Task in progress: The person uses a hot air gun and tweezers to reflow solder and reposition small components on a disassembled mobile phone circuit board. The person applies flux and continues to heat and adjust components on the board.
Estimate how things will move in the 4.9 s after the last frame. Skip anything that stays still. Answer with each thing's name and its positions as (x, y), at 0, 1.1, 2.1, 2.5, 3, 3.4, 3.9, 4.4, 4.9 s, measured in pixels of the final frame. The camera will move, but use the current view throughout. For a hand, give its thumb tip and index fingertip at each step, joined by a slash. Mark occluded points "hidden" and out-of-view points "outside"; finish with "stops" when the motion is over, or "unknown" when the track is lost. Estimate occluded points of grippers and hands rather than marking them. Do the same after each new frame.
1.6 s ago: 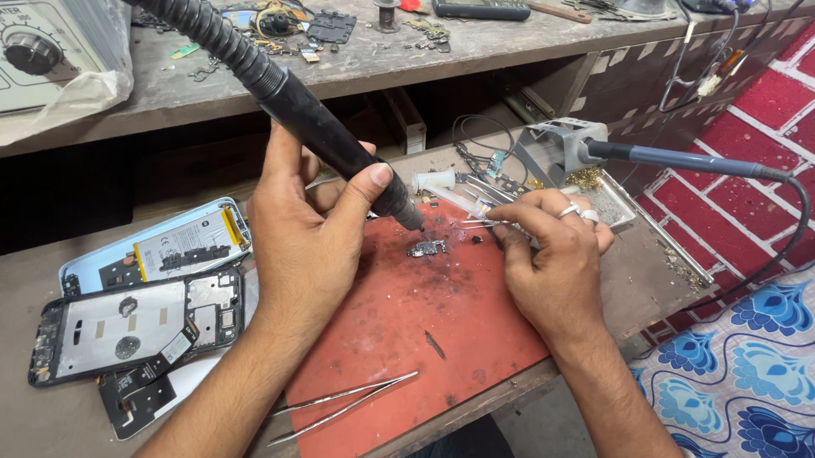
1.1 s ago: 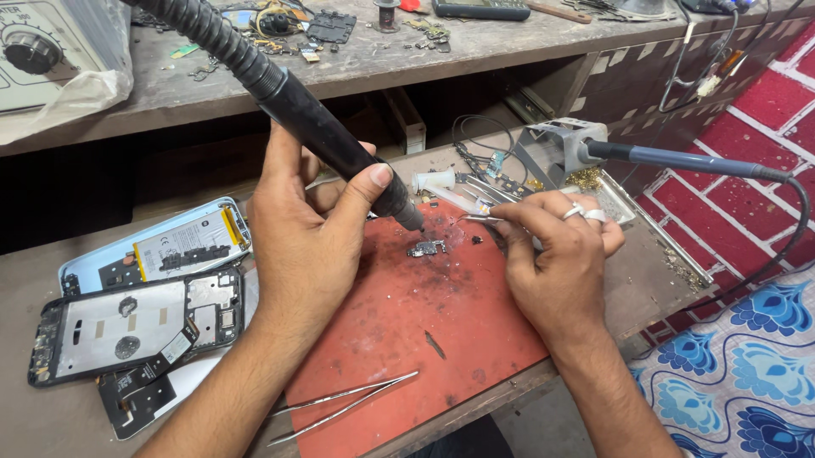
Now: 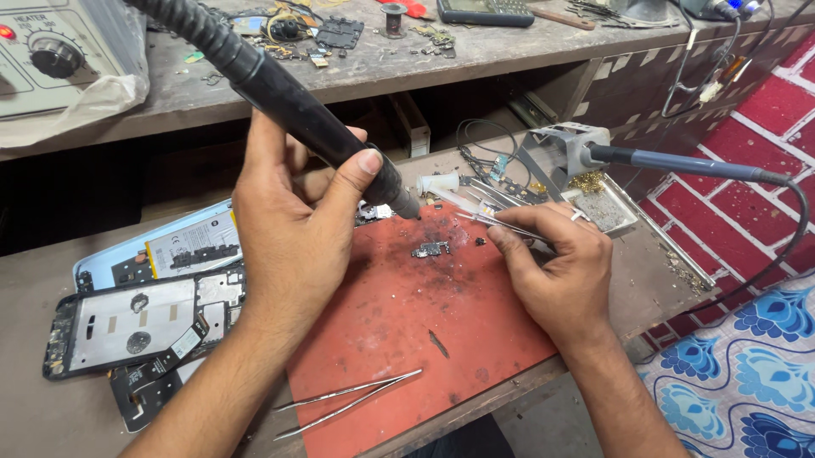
black hot air gun: (309, 122) (229, 141) (124, 139) (121, 142) (133, 145) (126, 143) (73, 140) (46, 139) (41, 141)
curved-tip metal tweezers: (507, 226) (487, 236) (421, 207) (418, 223) (415, 220) (422, 217) (409, 214) (386, 178) (341, 181)
small dark circuit board: (430, 249) (435, 251) (369, 231) (368, 239) (364, 247) stops
left hand: (365, 161)/(299, 85) (299, 173)/(233, 102) (213, 159)/(132, 101) (215, 164)/(128, 103) (222, 171)/(148, 115) (206, 162)/(143, 114) (148, 158)/(87, 113) (132, 146)/(45, 101) (129, 144)/(10, 88)
right hand: (498, 228)/(504, 218) (499, 236)/(502, 226) (434, 206)/(436, 197) (425, 221)/(428, 216) (420, 219)/(422, 209) (427, 217)/(434, 204) (416, 217)/(420, 208) (394, 178)/(392, 172) (350, 182)/(337, 179)

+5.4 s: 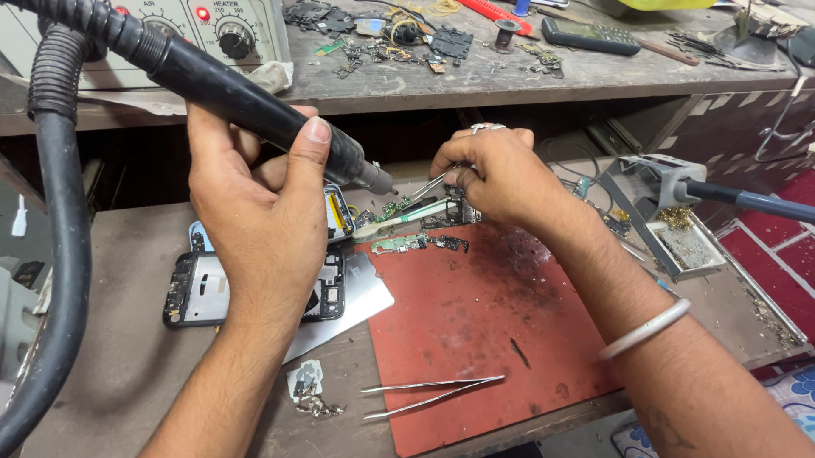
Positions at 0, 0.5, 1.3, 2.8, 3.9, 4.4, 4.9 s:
black hot air gun: (248, 108) (253, 111) (255, 111) (350, 146) stops
curved-tip metal tweezers: (433, 184) (429, 187) (428, 187) (569, 251) (559, 227) (566, 226) (555, 244)
small green circuit board: (393, 209) (393, 209) (393, 209) (515, 271) (513, 240) (508, 253) (508, 253)
left hand: (312, 126)/(238, 70) (318, 120)/(240, 67) (316, 138)/(245, 78) (399, 172)/(352, 116) (405, 174)/(364, 117) (403, 173)/(359, 115) (403, 176)/(352, 113)
right hand: (451, 179)/(438, 177) (450, 178)/(439, 176) (453, 179)/(439, 175) (580, 252)/(576, 249) (573, 223)/(569, 216) (576, 221)/(581, 217) (551, 260)/(536, 233)

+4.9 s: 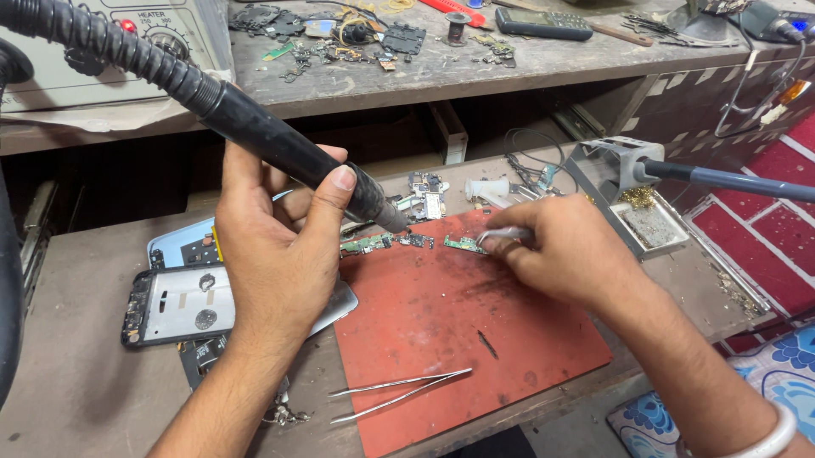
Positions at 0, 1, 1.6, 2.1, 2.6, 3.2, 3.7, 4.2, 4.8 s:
black hot air gun: (288, 149) (288, 149) (289, 149) (292, 150) (333, 136) (391, 120) (368, 121) (364, 122) (358, 125)
curved-tip metal tweezers: (509, 233) (497, 259) (533, 226) (532, 227) (555, 219) (582, 196) (586, 200) (569, 177) (543, 203)
flux syringe: (502, 202) (502, 202) (502, 202) (502, 202) (530, 213) (578, 208) (552, 187) (550, 177) (550, 177)
left hand: (340, 176)/(281, 116) (342, 172)/(285, 111) (345, 178)/(260, 98) (346, 176)/(259, 94) (382, 165)/(335, 108) (432, 156)/(391, 88) (413, 153)/(345, 66) (409, 150)/(332, 58) (409, 153)/(316, 67)
right hand: (506, 249)/(491, 223) (483, 269)/(464, 238) (510, 230)/(505, 211) (523, 239)/(513, 209) (538, 232)/(549, 209) (558, 206)/(585, 205) (574, 211)/(590, 196) (576, 185)/(577, 169) (545, 207)/(542, 196)

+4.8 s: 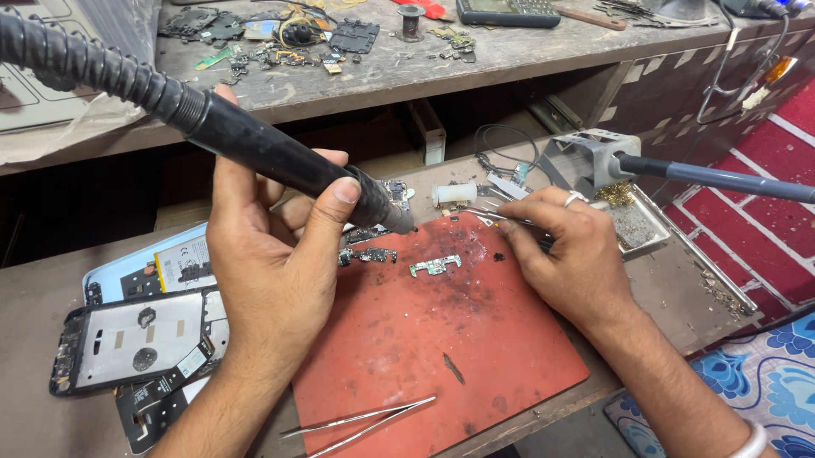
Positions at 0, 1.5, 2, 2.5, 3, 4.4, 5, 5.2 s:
curved-tip metal tweezers: (507, 218) (486, 201) (503, 198) (480, 225) (495, 201) (491, 205) (505, 232) (506, 233)
left hand: (342, 183)/(228, 97) (343, 188)/(232, 100) (348, 185)/(231, 97) (345, 188)/(233, 97) (346, 187)/(234, 96) (351, 189)/(242, 96) (350, 188)/(255, 106) (350, 192)/(241, 101)
right hand: (508, 222)/(505, 209) (478, 211)/(484, 209) (501, 211)/(480, 195) (483, 235)/(472, 226) (491, 209)/(484, 189) (484, 218)/(480, 204) (513, 238)/(512, 226) (513, 238)/(510, 224)

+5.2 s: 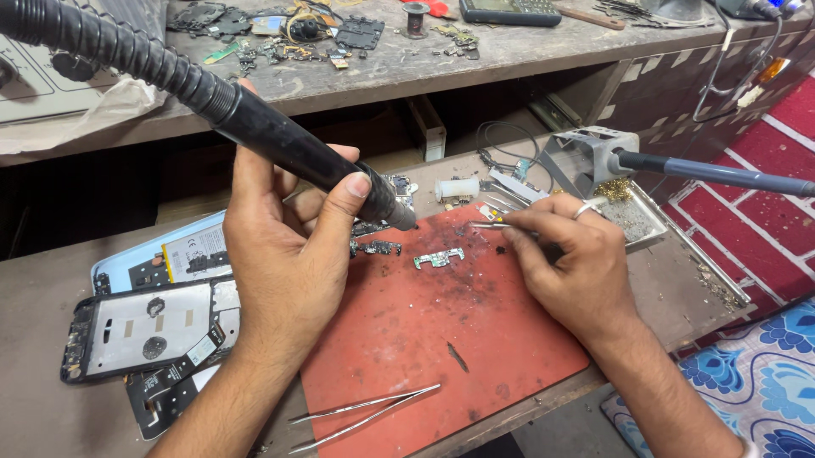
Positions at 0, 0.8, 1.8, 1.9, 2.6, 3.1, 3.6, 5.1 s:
black hot air gun: (299, 151) (315, 158) (308, 155) (308, 155) (310, 158) (309, 156) (305, 154) (313, 162)
curved-tip metal tweezers: (507, 225) (503, 233) (506, 235) (506, 235) (500, 234) (482, 224) (468, 233) (464, 238)
left hand: (356, 181)/(251, 89) (364, 187)/(315, 121) (360, 187)/(317, 133) (360, 185)/(319, 134) (360, 185)/(317, 133) (360, 186)/(317, 129) (357, 185)/(311, 128) (363, 191)/(311, 124)
right hand: (514, 230)/(511, 217) (509, 239)/(510, 229) (511, 241)/(514, 233) (510, 243)/(512, 233) (509, 240)/(509, 230) (492, 230)/(495, 220) (483, 234)/(480, 227) (479, 235)/(475, 232)

